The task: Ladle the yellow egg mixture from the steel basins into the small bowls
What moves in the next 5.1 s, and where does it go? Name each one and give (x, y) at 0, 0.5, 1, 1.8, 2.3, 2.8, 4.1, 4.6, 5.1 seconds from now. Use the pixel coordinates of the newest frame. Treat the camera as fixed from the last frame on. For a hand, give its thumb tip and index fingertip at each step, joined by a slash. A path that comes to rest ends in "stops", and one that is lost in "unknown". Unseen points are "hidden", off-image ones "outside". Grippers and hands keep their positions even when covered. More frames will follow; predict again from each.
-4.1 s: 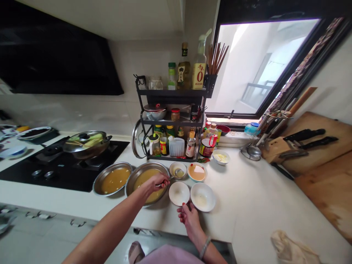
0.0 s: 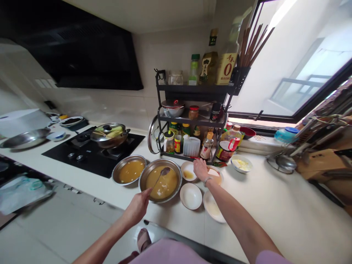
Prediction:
long-handled steel spoon: (158, 180) (179, 175) (170, 178) (154, 183) (170, 178) (181, 174) (166, 179) (150, 186) (179, 174)
left hand: (149, 198)/(155, 190) (174, 187)/(179, 185) unknown

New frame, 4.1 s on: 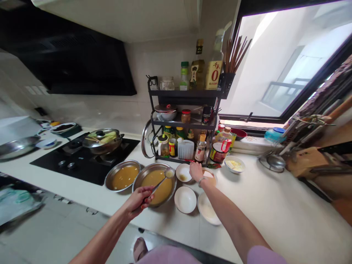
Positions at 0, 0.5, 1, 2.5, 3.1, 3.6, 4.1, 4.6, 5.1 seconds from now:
long-handled steel spoon: (159, 183) (144, 191) (173, 178) (159, 183) (152, 184) (197, 190) (210, 196) (215, 193) (221, 192)
left hand: (154, 192)/(155, 188) (133, 207)/(140, 200) (165, 194)/(170, 188) (155, 191)/(157, 187) (149, 197)/(151, 193) (200, 196)/(198, 193) (209, 204)/(209, 201) (133, 203)/(134, 202) (133, 197)/(132, 200)
right hand: (190, 167)/(191, 166) (189, 167)/(189, 166) (191, 167)/(189, 167) (193, 167)/(192, 168) (188, 167)/(186, 165) (196, 225)/(197, 205) (218, 208)/(212, 201) (223, 201)/(221, 197) (231, 197)/(231, 196)

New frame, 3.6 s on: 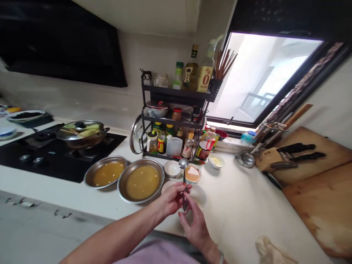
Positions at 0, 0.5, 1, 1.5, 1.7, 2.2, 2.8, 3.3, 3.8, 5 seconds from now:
long-handled steel spoon: (184, 182) (196, 186) (200, 185) (204, 184) (203, 182) (196, 177) (163, 179) (189, 176) (198, 183) (163, 181)
left hand: (187, 187)/(186, 185) (195, 193)/(194, 191) (119, 198)/(120, 198) (119, 192)/(118, 196) (121, 193)/(119, 194) stops
right hand: (182, 212)/(185, 194) (202, 196)/(197, 190) (206, 191)/(204, 188) (213, 187)/(212, 187) (211, 185)/(212, 185) (204, 181)/(205, 181) (169, 184)/(169, 182) (192, 186)/(192, 181) (204, 185)/(206, 186) (169, 192)/(166, 187)

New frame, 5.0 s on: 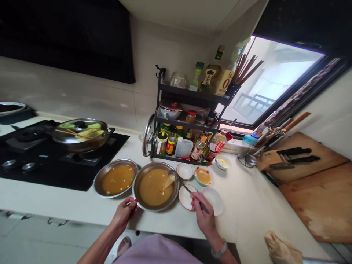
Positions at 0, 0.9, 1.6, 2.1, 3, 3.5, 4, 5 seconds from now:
long-handled steel spoon: (186, 188) (209, 188) (212, 188) (217, 188) (186, 189) (213, 186) (216, 187) (185, 187)
right hand: (195, 200)/(190, 194) (214, 197)/(211, 193) (218, 192)/(216, 190) (226, 190)/(225, 191) (195, 198)/(190, 194) (218, 195)/(216, 191) (227, 190)/(226, 191) (194, 201)/(189, 197)

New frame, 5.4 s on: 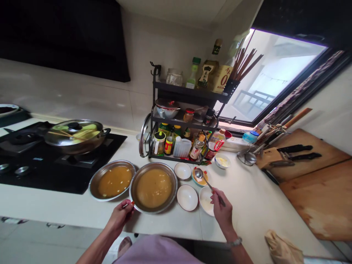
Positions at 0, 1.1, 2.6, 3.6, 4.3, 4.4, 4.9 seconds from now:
long-handled steel spoon: (208, 184) (212, 185) (214, 187) (187, 188) (213, 186) stops
right hand: (213, 194)/(212, 189) (224, 188)/(223, 188) (225, 190)/(224, 190) (199, 195)/(196, 191) (218, 193)/(217, 190) (216, 193)/(216, 191) (225, 189)/(225, 191)

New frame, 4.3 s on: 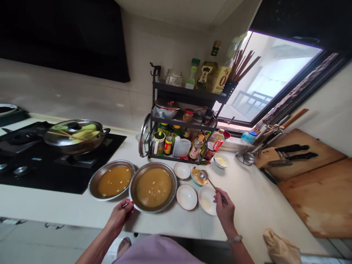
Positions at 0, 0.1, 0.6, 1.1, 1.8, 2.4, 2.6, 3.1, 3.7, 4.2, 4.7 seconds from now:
long-handled steel spoon: (212, 185) (211, 187) (213, 185) (201, 182) (201, 178) (212, 186) (213, 185) (211, 183) (184, 182) (212, 182) (213, 186)
right hand: (216, 192)/(216, 189) (215, 192)/(215, 190) (224, 188)/(224, 190) (214, 186)/(213, 185) (210, 191)/(207, 186) (222, 188)/(222, 189) (224, 188)/(224, 189) (223, 186)/(223, 187) (194, 193)/(191, 189) (219, 188)/(218, 186) (223, 188)/(222, 189)

